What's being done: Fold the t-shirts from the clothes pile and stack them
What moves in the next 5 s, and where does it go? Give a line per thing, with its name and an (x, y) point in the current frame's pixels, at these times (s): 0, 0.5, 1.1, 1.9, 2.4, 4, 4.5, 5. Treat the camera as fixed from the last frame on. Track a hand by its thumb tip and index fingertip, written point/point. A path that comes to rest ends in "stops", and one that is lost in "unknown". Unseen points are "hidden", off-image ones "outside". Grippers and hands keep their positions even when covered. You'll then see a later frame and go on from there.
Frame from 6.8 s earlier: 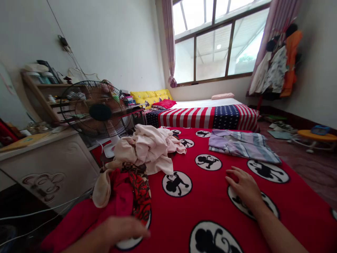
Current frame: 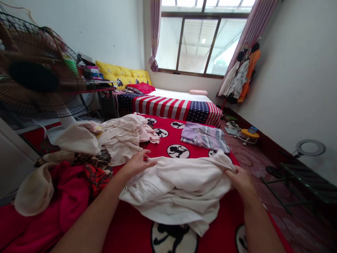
white t-shirt: (181, 190) (178, 191) (186, 171) (186, 173) (181, 201) (185, 191) (188, 188) (186, 195)
left hand: (158, 160)/(152, 152) (152, 186)/(150, 180) (153, 132)/(152, 122) (144, 175)/(152, 169) (124, 205)/(130, 201) (142, 171)/(147, 160) (137, 185)/(133, 184) (128, 174)/(126, 179)
right hand: (226, 168)/(227, 164) (205, 166)/(213, 160) (226, 158)/(246, 146) (223, 215)/(212, 212) (240, 233)/(235, 229) (240, 200)/(239, 191) unknown

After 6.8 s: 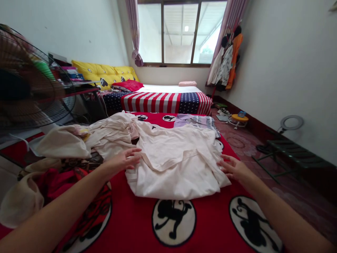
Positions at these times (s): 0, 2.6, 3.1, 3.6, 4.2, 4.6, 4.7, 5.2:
white t-shirt: (178, 160) (182, 177) (180, 182) (179, 187) (181, 166) (181, 164) (182, 164) (182, 159)
left hand: (142, 156)/(142, 150) (114, 179)/(120, 180) unknown
right hand: (218, 158)/(218, 155) (272, 199)/(260, 195) unknown

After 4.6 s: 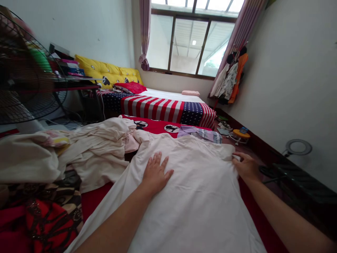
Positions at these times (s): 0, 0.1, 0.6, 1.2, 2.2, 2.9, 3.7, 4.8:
white t-shirt: (182, 190) (183, 190) (184, 184) (184, 186) (182, 199) (177, 196) (182, 197) (188, 203)
right hand: (233, 161)/(232, 157) (237, 163)/(236, 159) (205, 144)/(208, 142) (224, 149)/(230, 147) (239, 204)/(248, 211) (178, 180)/(176, 177) stops

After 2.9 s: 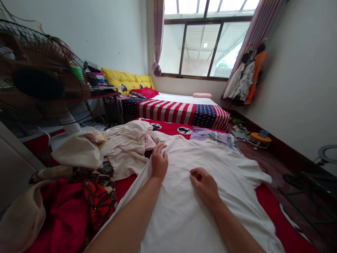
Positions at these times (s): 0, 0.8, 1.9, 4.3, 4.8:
white t-shirt: (192, 191) (197, 191) (202, 197) hidden (212, 203)
left hand: (165, 152)/(167, 146) (177, 162)/(183, 157) (173, 157)/(171, 148) unknown

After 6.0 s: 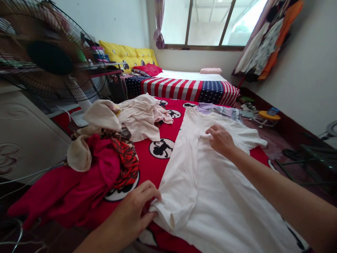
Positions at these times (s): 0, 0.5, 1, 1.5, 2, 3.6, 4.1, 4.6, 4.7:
white t-shirt: (219, 172) (216, 175) (212, 170) (215, 162) (212, 158) (197, 172) (194, 168) (196, 160) (196, 158)
left hand: (149, 212)/(161, 206) (151, 227)/(156, 232) (199, 148)/(199, 139) (203, 143)/(201, 134) (204, 143)/(201, 134) (198, 133)/(199, 130) (199, 130)/(200, 139) (198, 143)/(202, 131) (197, 144)/(204, 135)
right hand: (211, 139)/(206, 136) (202, 216)/(194, 219) (198, 249)/(199, 245) unknown

